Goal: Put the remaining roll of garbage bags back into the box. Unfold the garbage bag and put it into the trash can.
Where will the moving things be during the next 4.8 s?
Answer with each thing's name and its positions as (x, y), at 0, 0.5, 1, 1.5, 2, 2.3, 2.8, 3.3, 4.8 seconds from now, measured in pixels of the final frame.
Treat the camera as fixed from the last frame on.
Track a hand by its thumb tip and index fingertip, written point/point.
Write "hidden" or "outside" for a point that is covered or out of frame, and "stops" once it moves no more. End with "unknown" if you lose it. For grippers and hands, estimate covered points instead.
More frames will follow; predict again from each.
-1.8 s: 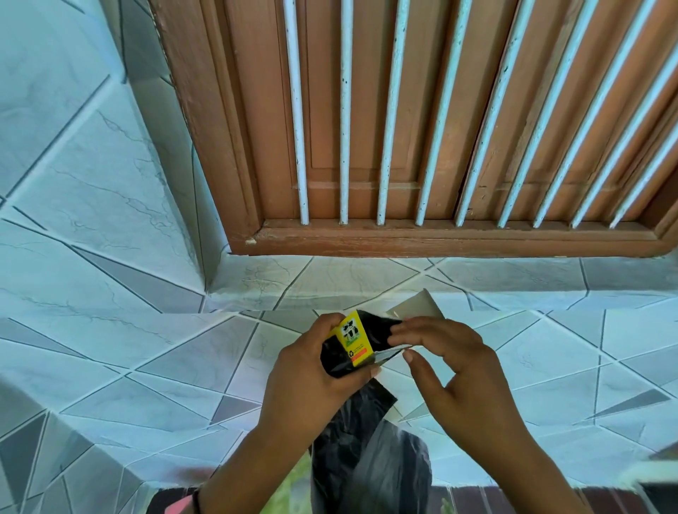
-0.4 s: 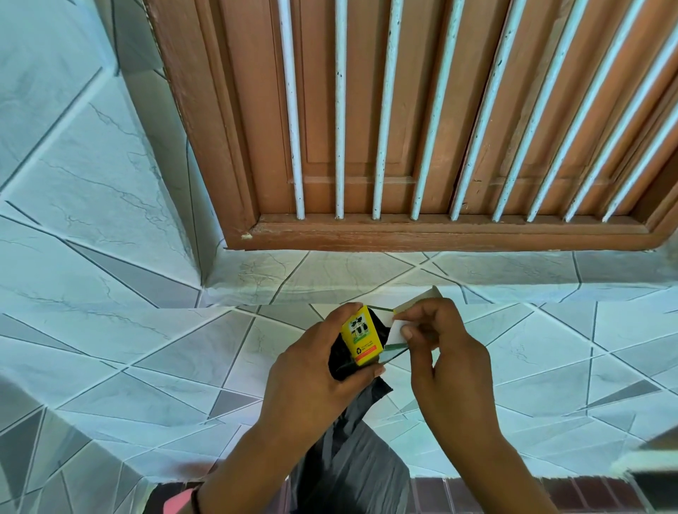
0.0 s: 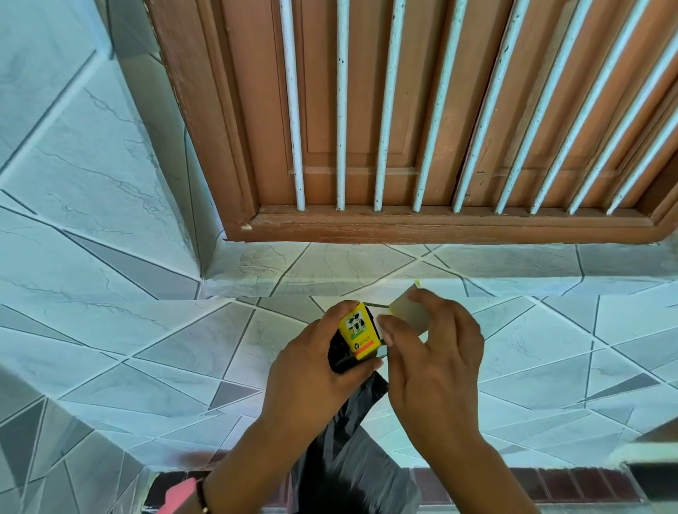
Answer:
yellow garbage bag box: (362, 332) (369, 336) (368, 329) (359, 322) (351, 293) (323, 254) (275, 241) stops
black garbage bag: (347, 456) (355, 462) (354, 454) (349, 449) (313, 434) (312, 406) (306, 404) (329, 383) outside
left hand: (384, 362)/(359, 302) (389, 363)/(365, 307) (387, 356)/(362, 300) (374, 345)/(353, 291) (336, 319)/(302, 266) (295, 269)/(284, 252) (284, 276)/(258, 243) (278, 280)/(285, 276) outside
right hand: (398, 337)/(386, 318) (394, 319)/(393, 298) (381, 322)/(382, 298) (359, 335)/(361, 296) (380, 292)/(389, 269) (348, 246)/(353, 240) (308, 244)/(319, 239) (300, 327)/(301, 311) outside

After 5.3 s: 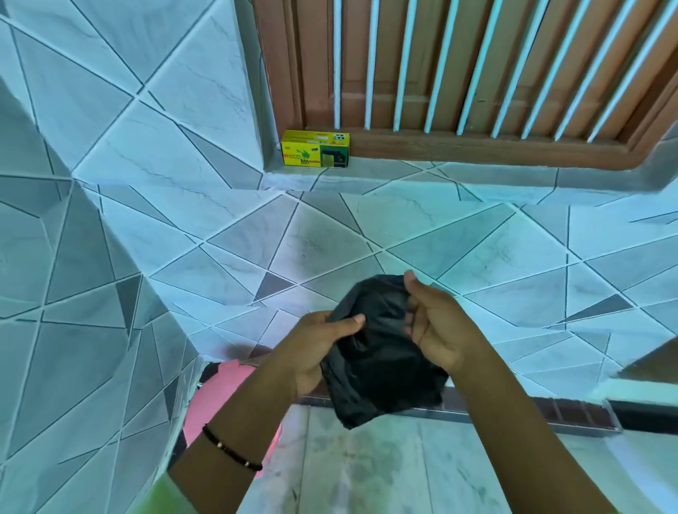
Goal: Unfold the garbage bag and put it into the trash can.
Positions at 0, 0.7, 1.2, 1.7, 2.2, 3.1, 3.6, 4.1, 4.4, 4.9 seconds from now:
black garbage bag: (379, 350) (315, 325) (316, 398) (279, 305) (264, 357) (331, 319) (310, 309) (320, 305) (326, 312) (314, 324)
left hand: (367, 321)/(369, 327) (292, 301)/(299, 299) (321, 329)/(315, 315) (250, 275)/(263, 275) (299, 295)/(310, 294) (276, 301)/(278, 291) (314, 317)/(288, 314) (264, 281)/(269, 292) (275, 289)/(278, 295) (289, 301)/(290, 309)
right hand: (401, 272)/(379, 287) (322, 314)/(318, 316) (315, 309)/(313, 316) (276, 378)/(283, 353) (308, 310)/(308, 268) (388, 258)/(374, 266) (316, 286)/(317, 309) (355, 296)/(353, 306) (361, 289)/(354, 292) (329, 328)/(318, 323)

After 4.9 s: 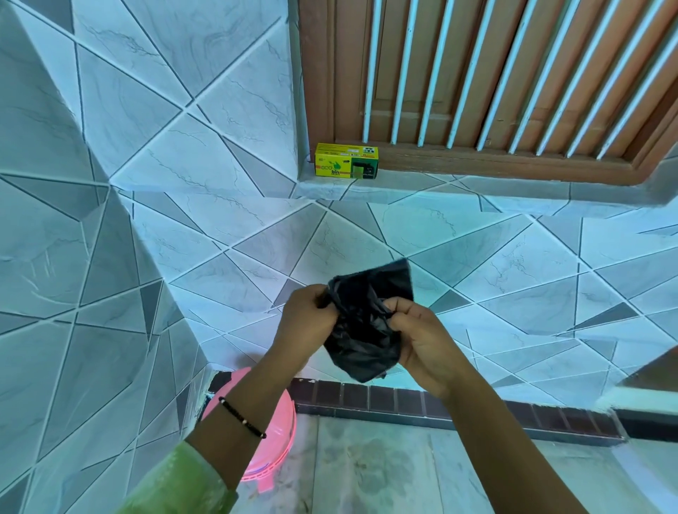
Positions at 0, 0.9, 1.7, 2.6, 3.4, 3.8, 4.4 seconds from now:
black garbage bag: (366, 321) (359, 340) (376, 336) (356, 343) (366, 316) (370, 313) (362, 326)
left hand: (340, 300)/(340, 308) (314, 314)/(331, 307) (328, 308)/(331, 302) (294, 301)/(310, 280) (277, 303)/(277, 274) (314, 307)/(301, 300) (269, 312)/(277, 305)
right hand: (381, 325)/(374, 319) (377, 328)/(388, 304) (411, 315)/(399, 307) (417, 328)/(420, 314) (450, 325)/(439, 306) (438, 312)/(427, 318) (449, 327)/(420, 304)

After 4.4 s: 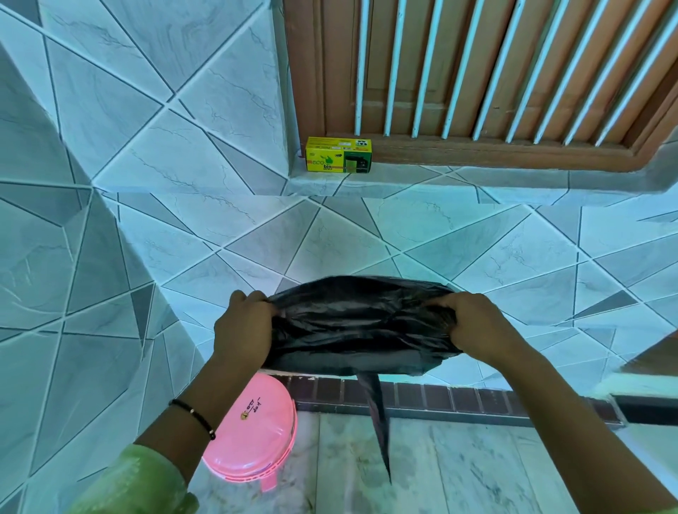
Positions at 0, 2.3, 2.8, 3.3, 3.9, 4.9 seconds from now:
black garbage bag: (360, 326) (378, 260) (367, 427) (366, 400) (292, 375) (209, 357)
right hand: (450, 326)/(419, 302) (513, 279)/(511, 281) (465, 365)/(450, 356) (439, 335)/(426, 328) (338, 323)/(333, 321) (266, 318)/(271, 310)

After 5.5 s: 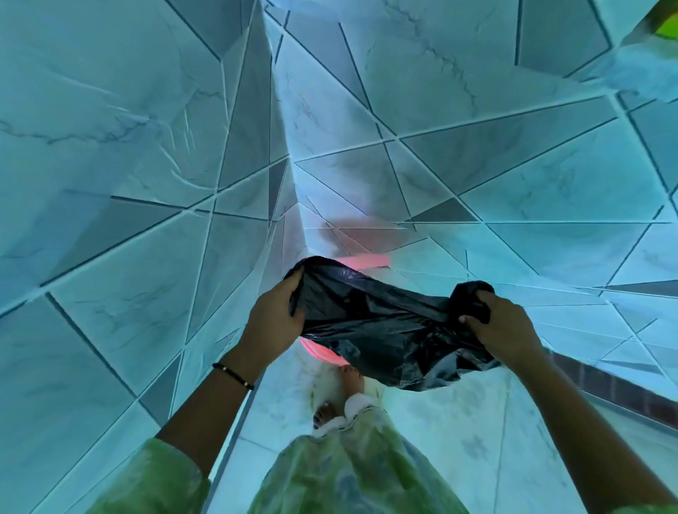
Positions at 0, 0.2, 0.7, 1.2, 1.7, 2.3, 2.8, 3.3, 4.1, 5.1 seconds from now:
black garbage bag: (390, 326) (381, 338) (333, 284) (339, 304) (337, 329) (337, 302) (338, 296) (342, 307) (344, 318) (345, 315)
left hand: (301, 302)/(305, 259) (308, 318)/(308, 280) (258, 290)/(231, 260) (283, 335)/(264, 309) (279, 348)/(269, 319) (288, 320)/(276, 290) (308, 330)/(290, 314) (294, 334)/(296, 326) (307, 353)/(292, 330) (301, 304)/(300, 299)
right hand: (459, 317)/(471, 296) (446, 340)/(449, 315) (409, 294)/(412, 257) (395, 324)/(393, 292) (386, 341)/(377, 315) (390, 305)/(385, 279) (395, 295)/(389, 269) (399, 315)/(384, 308) (385, 350)/(395, 324) (391, 299)/(390, 297)

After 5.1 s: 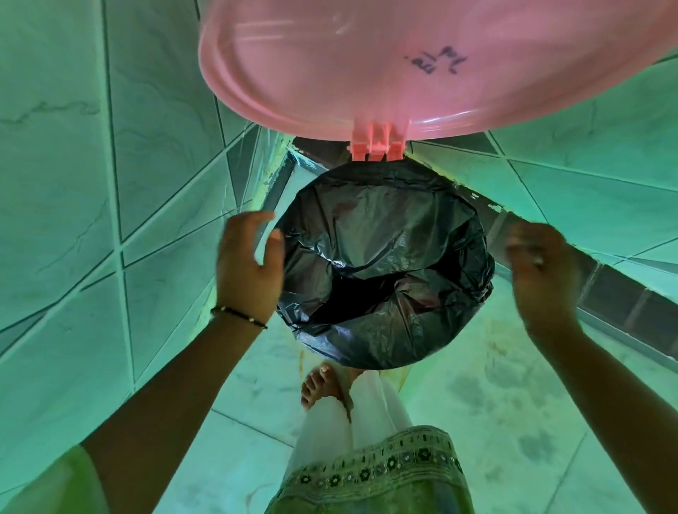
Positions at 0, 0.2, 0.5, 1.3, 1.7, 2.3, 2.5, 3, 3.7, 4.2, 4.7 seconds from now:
left hand: (270, 227)/(269, 213) (342, 231)/(336, 178) (314, 173)/(315, 199) (351, 258)/(352, 248) (363, 321)/(351, 292) (359, 278)/(362, 232) (345, 281)/(338, 234) (325, 196)/(310, 167) (288, 202)/(297, 220) (286, 321)/(308, 320) (262, 326)/(266, 326)
right hand: (509, 238)/(502, 231) (403, 232)/(413, 172) (441, 163)/(436, 188) (387, 302)/(390, 308) (366, 197)/(366, 197) (381, 296)/(374, 245) (395, 301)/(387, 248) (428, 171)/(441, 145) (455, 202)/(446, 204) (451, 326)/(445, 330) (486, 325)/(483, 325)

